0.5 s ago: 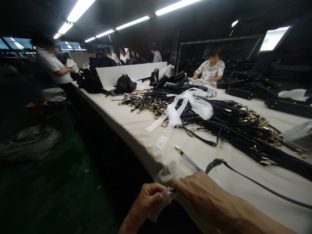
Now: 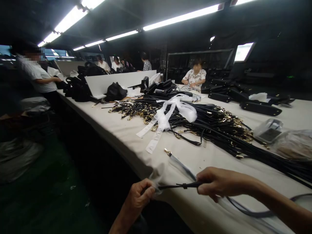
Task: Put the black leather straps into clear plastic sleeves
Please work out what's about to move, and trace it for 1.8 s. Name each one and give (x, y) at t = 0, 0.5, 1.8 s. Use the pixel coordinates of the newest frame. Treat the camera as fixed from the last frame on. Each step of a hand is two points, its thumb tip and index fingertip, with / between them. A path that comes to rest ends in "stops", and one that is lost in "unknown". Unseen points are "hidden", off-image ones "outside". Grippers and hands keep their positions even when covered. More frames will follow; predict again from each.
black leather strap with gold clasps: (191, 185) (209, 188) (232, 209)
clear plastic sleeve: (155, 185) (185, 203) (211, 214)
left hand: (158, 189)/(159, 196) (190, 197)/(192, 195) (224, 221)/(228, 216)

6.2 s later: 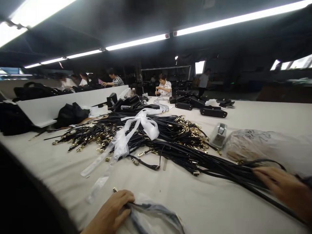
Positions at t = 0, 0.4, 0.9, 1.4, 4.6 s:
black leather strap with gold clasps: (151, 209) (118, 231) stops
clear plastic sleeve: (154, 210) (118, 231) stops
bunch of black leather straps: (229, 170) (229, 170) (174, 165) (167, 172) (160, 205)
left hand: (126, 210)/(134, 203) (98, 194)/(102, 187) (79, 197)/(82, 197) (85, 196)/(83, 198) unknown
right hand: (232, 168)/(227, 166) (160, 163)/(159, 168) (152, 183)/(150, 183) (134, 180)/(136, 179) (118, 187)/(123, 193)

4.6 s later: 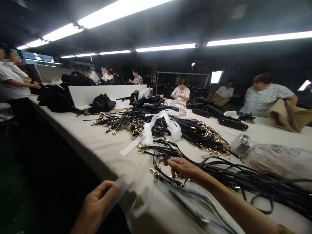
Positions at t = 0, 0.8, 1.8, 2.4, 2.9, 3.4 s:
black leather strap with gold clasps: (168, 162) (170, 186) (144, 218) (162, 232) (171, 218) (176, 220)
clear plastic sleeve: hidden (141, 206) outside (153, 233) (161, 228) (161, 224)
right hand: (166, 163)/(166, 170) (172, 188)/(169, 193) (157, 223)/outside outside/(158, 230) (183, 215)/(182, 224) (185, 233)/(179, 223)

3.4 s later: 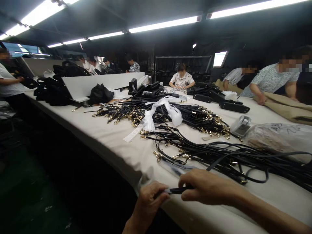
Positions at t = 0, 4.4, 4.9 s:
black leather strap with gold clasps: (178, 190) hidden (200, 174)
clear plastic sleeve: (165, 194) hidden (200, 175)

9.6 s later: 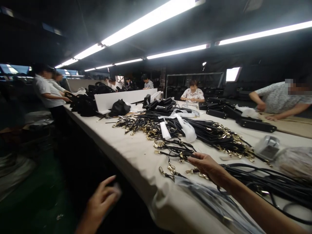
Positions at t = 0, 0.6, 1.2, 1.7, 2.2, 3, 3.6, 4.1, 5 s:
black leather strap with gold clasps: (188, 157) (195, 178) (189, 166) (189, 179) (187, 182) (184, 196) (191, 202) (191, 209) (209, 209)
clear plastic sleeve: hidden (182, 179) (176, 180) (168, 193) (168, 198) (176, 206) (175, 216) (178, 224) (201, 212)
right hand: (187, 158)/(190, 162) (186, 184)/(190, 189) (194, 162)/(194, 177) (195, 173)/(200, 193) (192, 179)/(200, 198) (186, 196)/(191, 204) (201, 199)/(206, 205) (197, 216)/(194, 211) (216, 211)/(216, 220)

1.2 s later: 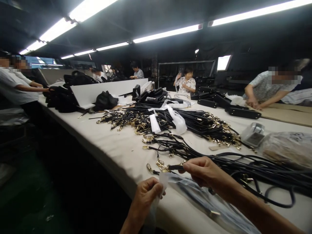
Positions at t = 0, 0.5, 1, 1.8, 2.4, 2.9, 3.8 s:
black leather strap with gold clasps: (176, 168) (175, 185) (172, 189) (171, 199) (179, 205) (178, 211) (197, 212)
clear plastic sleeve: (163, 182) (153, 198) (153, 203) (162, 211) (161, 221) (164, 231) (188, 215)
left hand: (163, 183)/(162, 193) (154, 192)/(153, 200) (151, 199)/(153, 209) (168, 204)/(169, 206) (169, 213)/(173, 212) (178, 221)/(180, 220) (193, 209)/(184, 211)
right hand: (181, 163)/(181, 178) (182, 180)/(187, 200) (177, 187)/(187, 206) (173, 198)/(179, 207) (189, 201)/(194, 206) (184, 220)/(182, 213) (204, 214)/(205, 223)

